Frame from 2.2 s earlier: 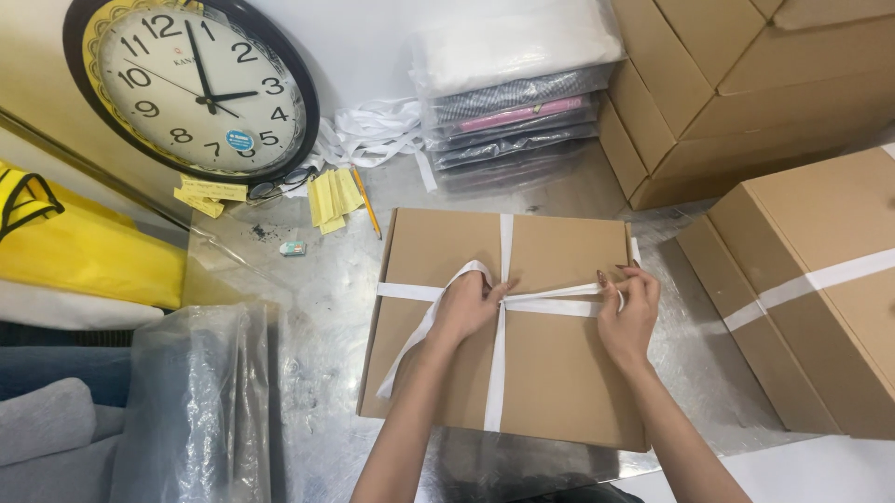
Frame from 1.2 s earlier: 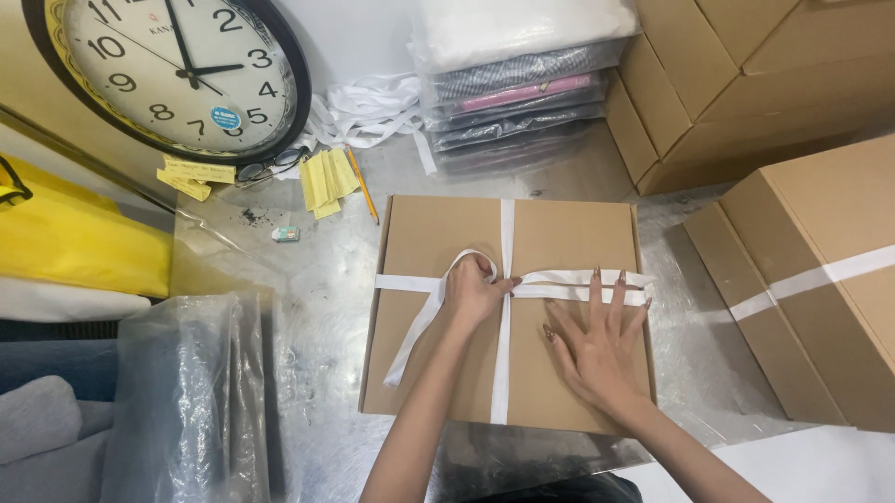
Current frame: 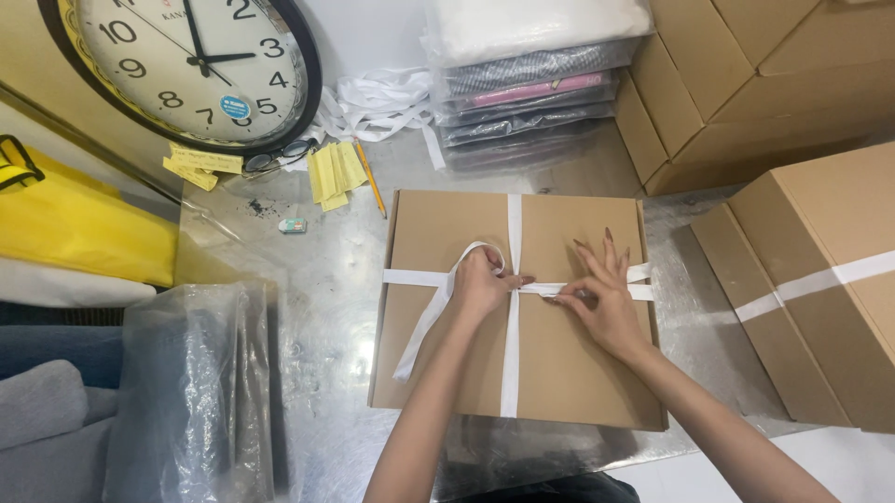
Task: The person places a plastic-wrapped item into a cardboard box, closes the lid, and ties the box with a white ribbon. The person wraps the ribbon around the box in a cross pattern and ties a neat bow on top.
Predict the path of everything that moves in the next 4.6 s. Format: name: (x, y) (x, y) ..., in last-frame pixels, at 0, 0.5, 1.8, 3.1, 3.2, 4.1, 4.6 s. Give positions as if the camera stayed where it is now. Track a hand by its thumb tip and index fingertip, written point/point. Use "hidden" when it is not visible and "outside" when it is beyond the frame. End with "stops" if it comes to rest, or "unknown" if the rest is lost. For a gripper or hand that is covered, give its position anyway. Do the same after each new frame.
left hand: (527, 286)/(498, 268) (536, 290)/(499, 269) (521, 276)/(484, 246) (327, 361)/(351, 371) (322, 380)/(343, 392) (295, 433)/(296, 454) (466, 328)/(446, 317)
right hand: (555, 300)/(564, 296) (630, 322)/(637, 343) (586, 340)/(584, 349) (489, 249)/(485, 258) (489, 250)/(485, 257) (489, 249)/(483, 256) (487, 258)/(481, 249)

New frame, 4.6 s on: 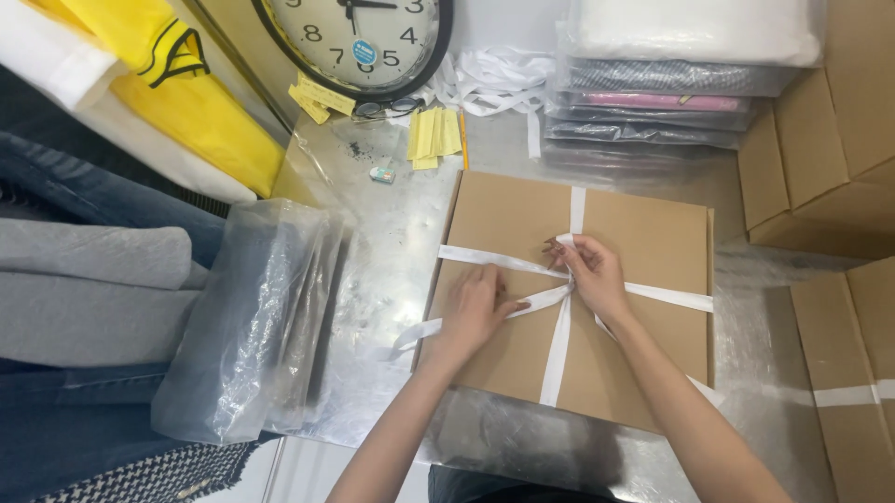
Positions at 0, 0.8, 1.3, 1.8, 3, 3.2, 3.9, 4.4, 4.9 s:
white ribbon: (569, 285) (566, 263) (567, 267) (573, 268) (571, 266) (570, 265) (566, 266) (566, 271) (569, 263)
left hand: (517, 305)/(501, 289) (568, 234)/(567, 236) (583, 201)/(583, 211) (567, 236)/(559, 259) (553, 281)/(545, 276) (548, 278)/(543, 278) (544, 278)/(552, 289) (562, 281)/(565, 296) (542, 247)/(542, 228)
right hand: (557, 246)/(553, 236) (556, 259)/(552, 237) (544, 272)/(545, 263) (575, 250)/(578, 246) (571, 239)/(576, 236) (571, 238)/(575, 236) (565, 272)/(561, 242) (566, 277)/(560, 252) (573, 261)/(557, 247)

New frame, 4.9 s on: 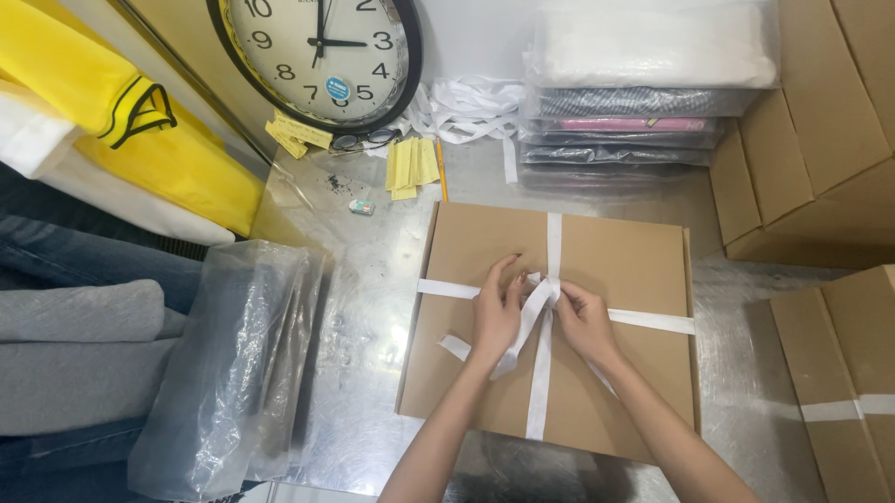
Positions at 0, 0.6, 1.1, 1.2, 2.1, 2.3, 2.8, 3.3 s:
left hand: (519, 279)/(518, 259) (532, 273)/(537, 272) (518, 269)/(524, 272) (513, 268)/(520, 272) (504, 267)/(501, 272) (502, 269)/(501, 272) (523, 270)/(523, 278) (524, 272)/(516, 283)
right hand: (551, 290)/(534, 277) (557, 286)/(539, 280) (569, 290)/(568, 283) (580, 288)/(578, 283) (604, 298)/(600, 289) (600, 300)/(594, 295) (588, 290)/(582, 280) (611, 306)/(610, 296)

